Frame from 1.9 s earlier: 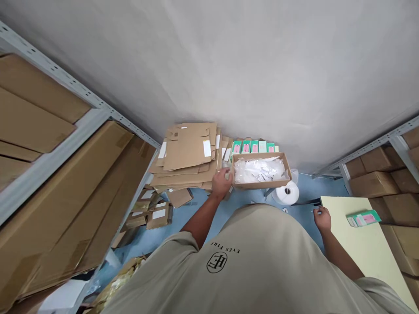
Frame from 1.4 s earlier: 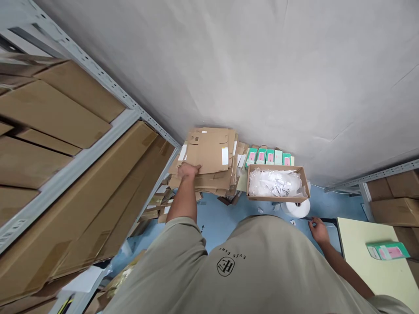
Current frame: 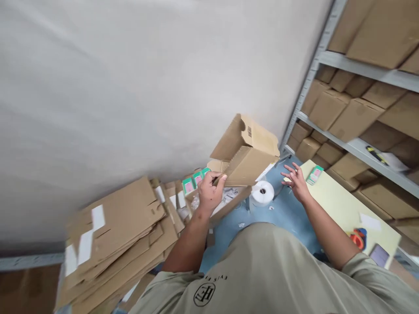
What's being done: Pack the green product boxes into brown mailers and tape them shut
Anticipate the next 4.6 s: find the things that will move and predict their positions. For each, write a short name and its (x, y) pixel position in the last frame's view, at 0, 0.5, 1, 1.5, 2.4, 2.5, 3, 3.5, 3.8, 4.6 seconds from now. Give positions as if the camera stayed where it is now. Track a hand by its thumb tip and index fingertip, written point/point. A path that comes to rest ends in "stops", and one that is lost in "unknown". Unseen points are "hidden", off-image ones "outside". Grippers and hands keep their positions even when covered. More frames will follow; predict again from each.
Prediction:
brown cardboard mailer box: (244, 154) (349, 189) (374, 209) (367, 200) (357, 190) (357, 191) (359, 194) (362, 194) stops
blue and orange tape dispenser: (358, 238) (358, 238) (358, 238) (358, 238) (358, 238) (358, 238) (358, 238) (358, 238) (358, 238) (360, 229)
left hand: (224, 176)/(221, 178) (313, 196)/(313, 198) (340, 205)/(340, 209) (336, 197)/(338, 202) (331, 196)/(339, 193) (333, 197)/(339, 194) (343, 197)/(338, 195) (344, 196)/(348, 183) (344, 195)/(346, 186) (340, 192)/(339, 193)
right hand: (290, 172)/(292, 163) (358, 205)/(345, 198) (378, 214)/(371, 211) (362, 207)/(368, 207) (355, 206)/(365, 204) (356, 207)/(365, 205) (350, 213)/(352, 206) (354, 213)/(353, 207) (354, 214)/(354, 208) (365, 220)/(366, 221)

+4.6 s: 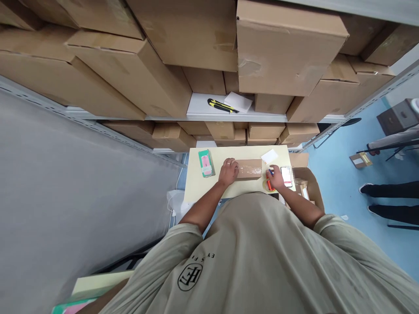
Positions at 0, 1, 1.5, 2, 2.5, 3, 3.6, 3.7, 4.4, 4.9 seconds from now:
brown cardboard mailer box: (247, 169) (246, 169) (240, 174) (234, 176) (234, 176) (234, 176) (234, 176) (234, 176) (245, 177) (248, 178)
blue and orange tape dispenser: (269, 181) (272, 162) (249, 161) (248, 162) (245, 164) (245, 164) (251, 164) (250, 165) (250, 169) (250, 170)
left hand: (237, 168)/(238, 168) (237, 168)/(238, 169) (237, 167)/(237, 168) (233, 157)/(234, 162) (234, 164)/(230, 165) (217, 162)/(214, 164) (227, 160)/(224, 163) (226, 162)/(224, 165) (235, 172)/(232, 174) (235, 176)/(228, 166)
right hand: (267, 171)/(268, 167) (273, 168)/(275, 158) (256, 165)/(251, 154) (257, 166)/(251, 155) (256, 169)/(250, 156) (256, 169)/(251, 157) (260, 169)/(257, 156) (260, 169)/(256, 156) (260, 172)/(255, 160) (260, 173)/(254, 161)

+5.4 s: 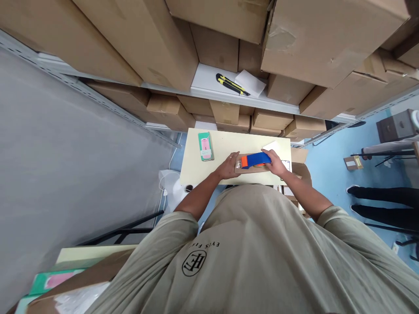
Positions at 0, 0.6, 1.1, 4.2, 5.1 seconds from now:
brown cardboard mailer box: (251, 167) (248, 162) stops
blue and orange tape dispenser: (256, 160) (275, 157) (288, 155) (267, 177) (267, 177)
left hand: (241, 175)/(240, 152) (236, 173)/(236, 152) (231, 171)/(233, 150) (262, 167)/(259, 145) unknown
right hand: (265, 163)/(260, 150) (286, 159)/(281, 147) (297, 159)/(293, 148) (262, 159)/(264, 153) unknown

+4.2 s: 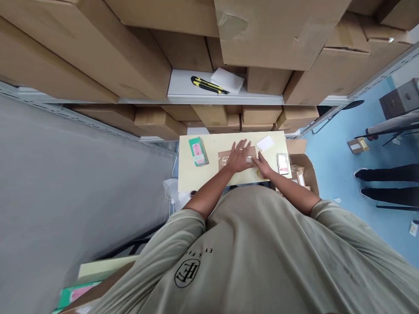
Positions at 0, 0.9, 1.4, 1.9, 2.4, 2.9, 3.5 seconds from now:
brown cardboard mailer box: (236, 159) (238, 159) (239, 159) (240, 158) (238, 145) (237, 158) (240, 160)

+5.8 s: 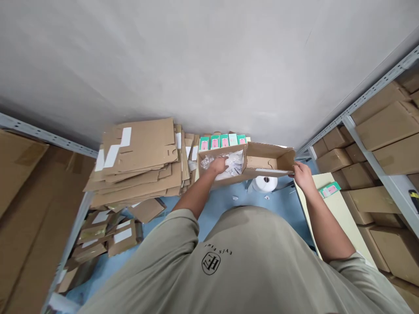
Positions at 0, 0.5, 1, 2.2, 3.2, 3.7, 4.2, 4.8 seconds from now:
brown cardboard mailer box: (270, 160) (264, 152) (258, 145) (266, 144) (250, 152) (241, 155) (241, 152) (236, 158)
white plastic packing wrap: (227, 165) (225, 167) (217, 165) (217, 167) (240, 131) (203, 158) (224, 152) (233, 154)
left hand: (230, 167)/(227, 159) (223, 162)/(223, 158) (205, 151)/(208, 149) (215, 166)/(210, 167) (238, 131)/(237, 131) (252, 153)/(251, 154) (220, 154)/(202, 141) unknown

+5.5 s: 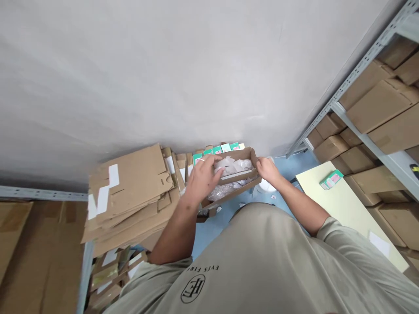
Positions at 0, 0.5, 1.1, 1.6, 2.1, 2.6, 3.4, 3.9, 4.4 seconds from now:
brown cardboard mailer box: (234, 165) (246, 167) (314, 184) (342, 213) (339, 215) (342, 214) (342, 215) stops
white plastic packing wrap: (234, 166) (248, 166) (314, 186) (342, 213) (339, 215) (342, 214) (340, 214) stops
green product box: (331, 180) (331, 180) (331, 180) (331, 180) (331, 180) (331, 180) (332, 177) (324, 175) (347, 186)
left hand: (224, 169)/(224, 161) (252, 185)/(250, 180) (311, 201)/(317, 191) (336, 226)/(345, 217) (334, 219)/(338, 217) (337, 214)/(337, 214) (334, 182)/(330, 171) (326, 185)/(323, 171) (341, 189)/(348, 181)
right hand: (260, 162)/(255, 168) (276, 170)/(269, 174) (343, 204)/(335, 206) (367, 238)/(359, 237) (358, 238)/(350, 234) (372, 271)/(373, 271) (372, 265)/(370, 261) (366, 238)/(365, 239) (360, 235)/(354, 234)

